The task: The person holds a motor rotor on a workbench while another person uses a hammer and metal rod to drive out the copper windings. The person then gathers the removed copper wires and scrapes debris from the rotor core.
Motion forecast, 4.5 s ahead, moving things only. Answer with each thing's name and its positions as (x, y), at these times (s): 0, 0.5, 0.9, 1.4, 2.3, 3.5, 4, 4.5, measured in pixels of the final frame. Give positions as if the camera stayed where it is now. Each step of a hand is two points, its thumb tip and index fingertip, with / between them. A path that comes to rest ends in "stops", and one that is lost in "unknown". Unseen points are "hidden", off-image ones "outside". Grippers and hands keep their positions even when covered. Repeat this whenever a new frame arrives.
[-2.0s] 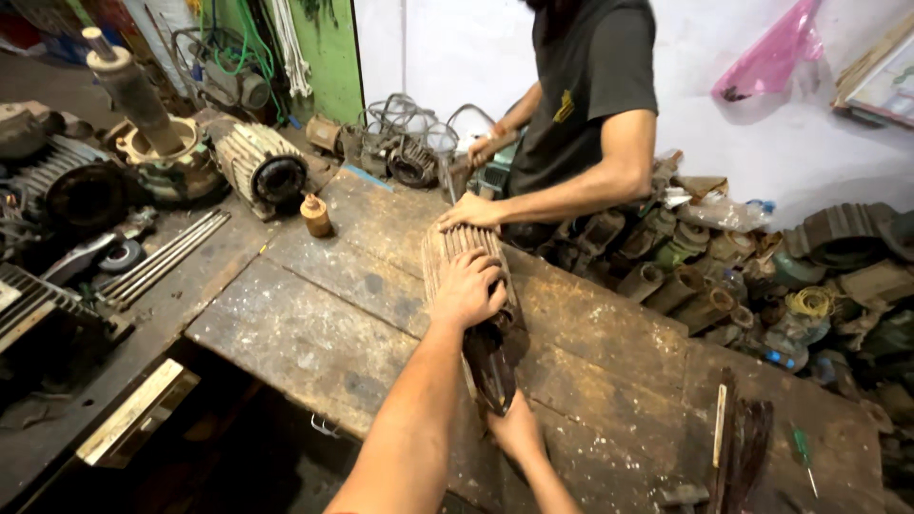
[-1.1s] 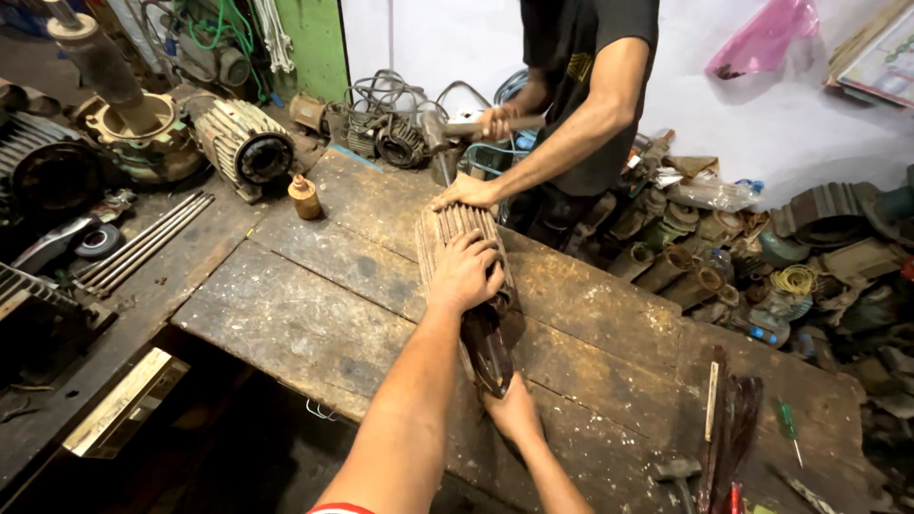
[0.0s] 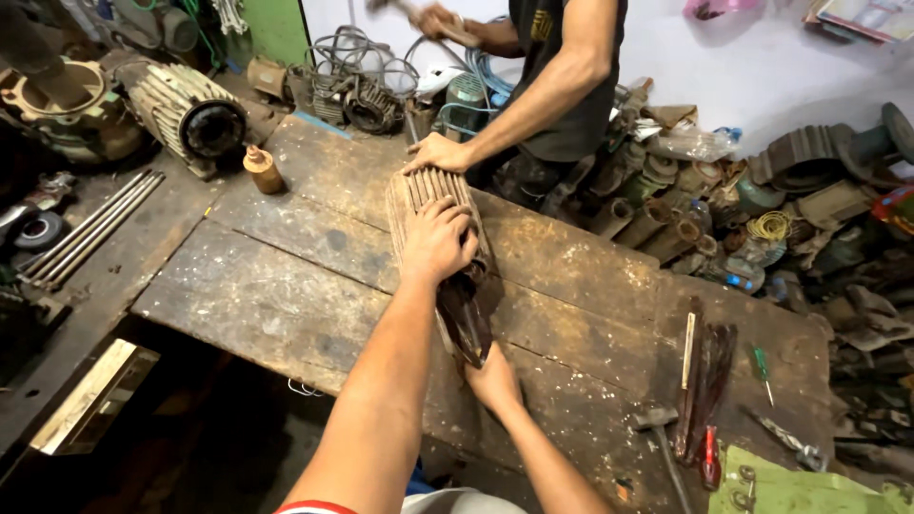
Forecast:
forked steel rebar rod: (447, 246) (448, 248) (448, 250) (445, 250) (448, 253) (452, 263) stops
thick dark copper wire bundle: (463, 320) (463, 317) (465, 326) (462, 328) (466, 329) (466, 338) stops
right hand: (469, 359)/(480, 340) (468, 358)/(477, 342) (470, 364)/(478, 348) (471, 367)/(484, 356) (472, 374)/(490, 356) (474, 379)/(492, 363) (475, 387)/(494, 368) (478, 390)/(496, 374)

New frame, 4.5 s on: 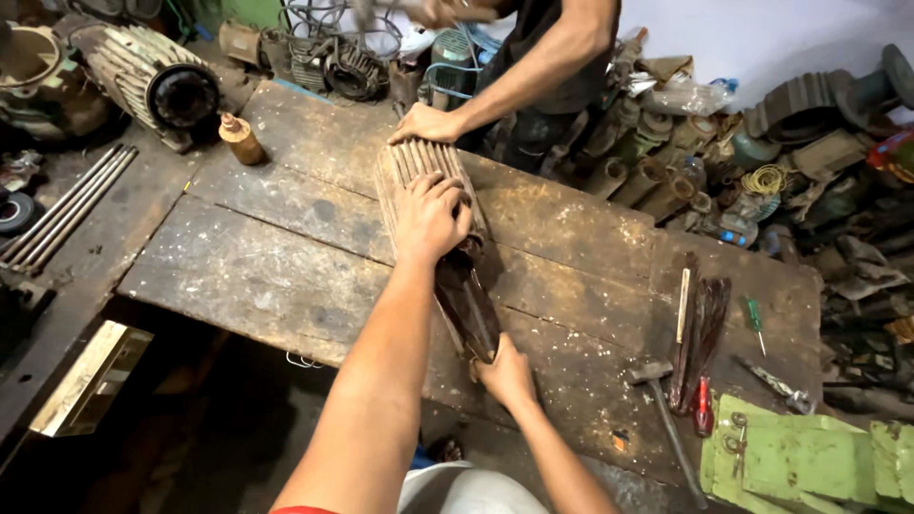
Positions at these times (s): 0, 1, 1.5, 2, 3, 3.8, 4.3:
forked steel rebar rod: (443, 238) (449, 244) (448, 253) (450, 256) (461, 269) stops
thick dark copper wire bundle: (463, 310) (467, 314) (466, 318) (466, 317) (470, 320) (466, 328) (464, 332)
right hand: (477, 361)/(494, 345) (481, 371)/(496, 351) (485, 373)/(500, 355) (487, 374)/(501, 355) (491, 378)/(498, 357) (485, 391)/(497, 371) (487, 394)/(503, 368)

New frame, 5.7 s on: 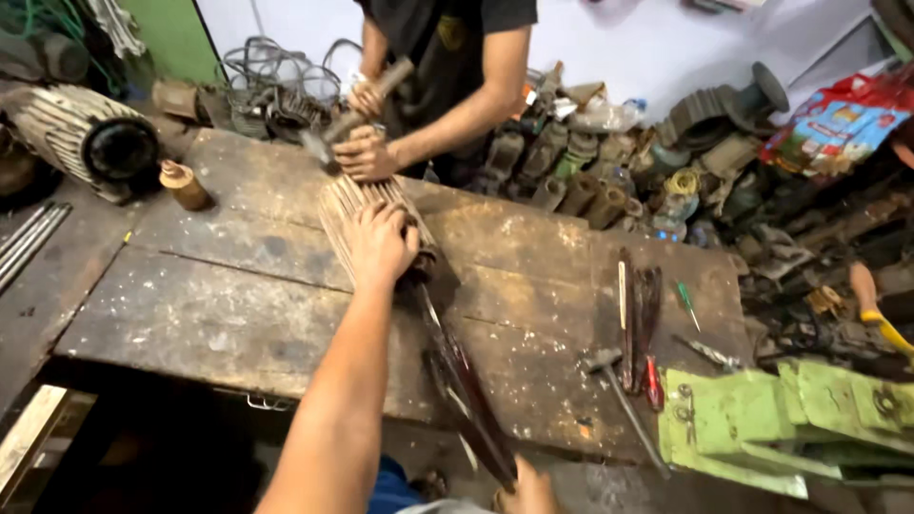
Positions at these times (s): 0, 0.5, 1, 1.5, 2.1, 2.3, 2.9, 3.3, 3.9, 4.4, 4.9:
forked steel rebar rod: (437, 340) (453, 350) (453, 354) (459, 361) (464, 372) (464, 377) (477, 395) (482, 402) (485, 407) stops
thick dark copper wire bundle: (463, 414) (473, 411) (466, 410) (470, 411) (462, 417) (454, 420) (456, 428) (454, 433) (452, 439) (456, 446) (450, 440)
copper wire bundle with pale insulation strips: (463, 374) (468, 368) (468, 370) (473, 379) (477, 383) (478, 384) (480, 386) (483, 393) (485, 396) (492, 410) (491, 396)
left hand: (409, 220)/(406, 213) (416, 342)/(404, 329) (440, 397)/(437, 371) (438, 364)/(453, 344) (443, 393)/(452, 382) (453, 413)/(466, 402) (461, 427)/(496, 410) (470, 449)/(502, 435) (469, 460)/(484, 456) (468, 466)/(484, 460) (466, 454)/(499, 436)
right hand: (500, 484)/(502, 446) (507, 476)/(510, 456) (506, 480)/(525, 447) (505, 484)/(526, 456) (502, 495)/(519, 465) (516, 497)/(517, 460) (551, 467)/(523, 474) (555, 472)/(526, 478) (540, 477)/(523, 489) (545, 471)/(524, 488) (525, 475)/(519, 476)

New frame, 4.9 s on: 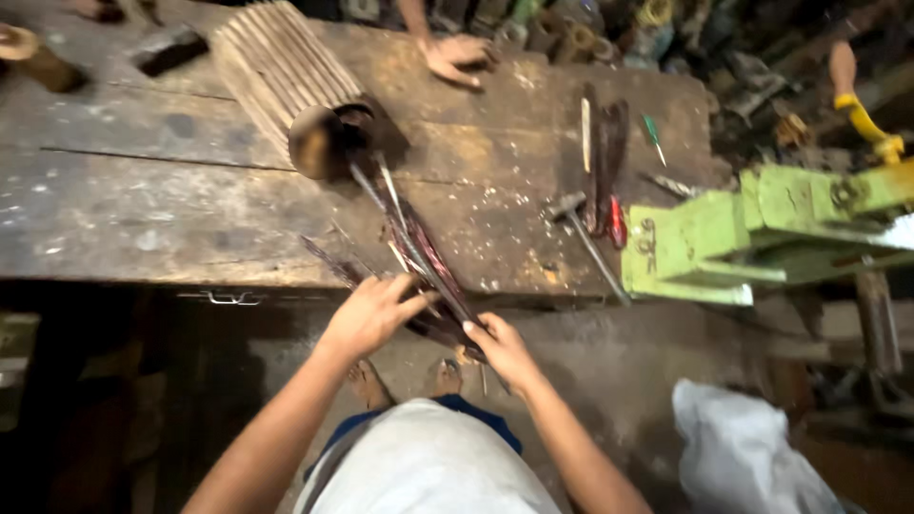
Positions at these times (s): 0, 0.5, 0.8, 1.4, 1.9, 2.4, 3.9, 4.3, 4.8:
forked steel rebar rod: (426, 268) (435, 268) (473, 296) (218, 211) (144, 148) (127, 126) (118, 124) stops
thick dark copper wire bundle: (388, 301) (440, 357) (485, 394) (254, 308) (195, 269) (183, 260) (190, 288) (188, 291) (196, 282)
copper wire bundle with pale insulation strips: (427, 254) (454, 285) (496, 317) (277, 235) (236, 197) (231, 190) stops
left hand: (403, 310)/(436, 291) (459, 365)/(489, 344) (513, 402)/(544, 391) (258, 323)/(273, 293) (184, 265)/(198, 243) (177, 277)/(198, 250) (228, 286)/(232, 259) (235, 288)/(242, 265) (264, 269)/(284, 236)
right hand: (469, 326)/(465, 327) (519, 369)/(515, 369) (572, 405)/(566, 400) (366, 304)/(370, 304) (323, 218)/(315, 249) (328, 209)/(313, 247) (317, 214)/(310, 244) (316, 212)/(309, 244) (318, 215)/(316, 242)

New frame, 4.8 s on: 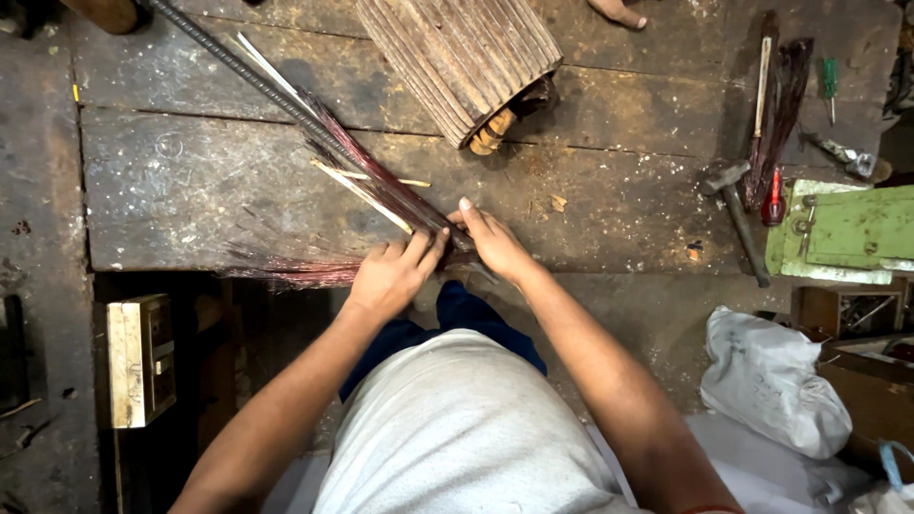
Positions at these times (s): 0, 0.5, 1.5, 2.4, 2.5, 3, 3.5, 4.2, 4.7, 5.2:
thick dark copper wire bundle: (350, 271) (350, 285) (239, 251) (480, 155) (557, 217) (643, 272) (644, 434) (237, 239) (27, 144) (30, 147)
copper wire bundle with pale insulation strips: (374, 174) (374, 174) (374, 174) (374, 174) (374, 174) (374, 174) (374, 174) (374, 174) (374, 174) (336, 124)
left hand: (421, 263)/(442, 229) (428, 274)/(436, 257) (313, 234)/(299, 183) outside/(364, 1) outside (151, 89)/(356, 126) (343, 320)/(407, 258) (195, 282)/(177, 274) (138, 202)/(53, 192) (338, 172)/(327, 146)
right hand: (468, 201)/(451, 221) (449, 233)/(445, 229) (388, 180)/(386, 141) (510, 173)/(530, 103) (500, 231)/(530, 117) (644, 179)/(550, 131) (624, 166)/(588, 152) (323, 180)/(280, 118) (414, 207)/(429, 177) (393, 179)/(406, 170)

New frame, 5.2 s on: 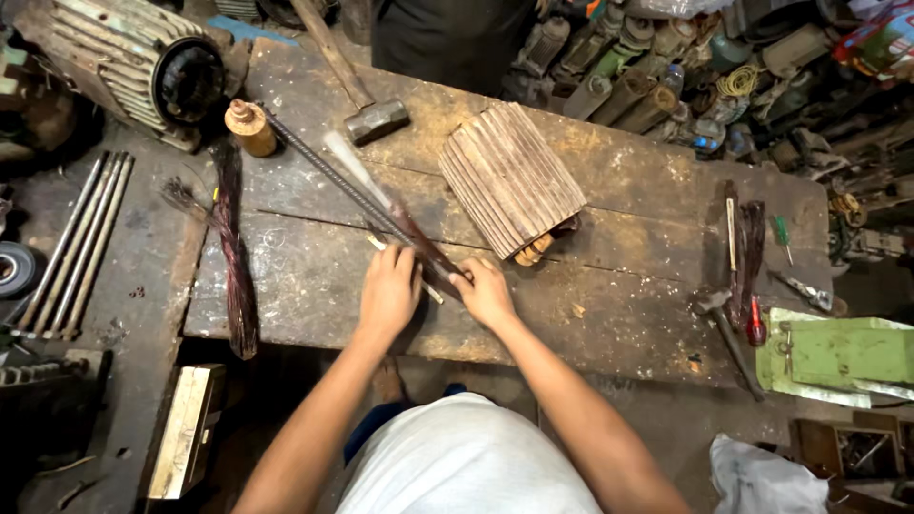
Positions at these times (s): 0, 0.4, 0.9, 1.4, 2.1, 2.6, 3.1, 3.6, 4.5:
forked steel rebar rod: (366, 208) (366, 208) (381, 220) (391, 220) stops
copper wire bundle with pale insulation strips: (411, 233) (446, 237) (469, 266) (646, 281) (574, 276) (473, 288) (489, 306) (464, 305) (485, 308)
left hand: (419, 270)/(414, 250) (410, 251)/(419, 234) (408, 242)/(415, 234) (406, 235)/(411, 215) (520, 287)/(522, 275) (383, 210)/(394, 208) (410, 251)/(423, 249) (339, 244)/(347, 247) (405, 264)/(419, 256)
right hand: (453, 277)/(463, 270) (475, 283)/(481, 273) (510, 306)/(517, 305) (681, 344)/(689, 328) (626, 255)/(620, 247) (602, 268)/(595, 264) (659, 259)/(628, 241) (710, 252)/(687, 232) (636, 264)/(610, 247)

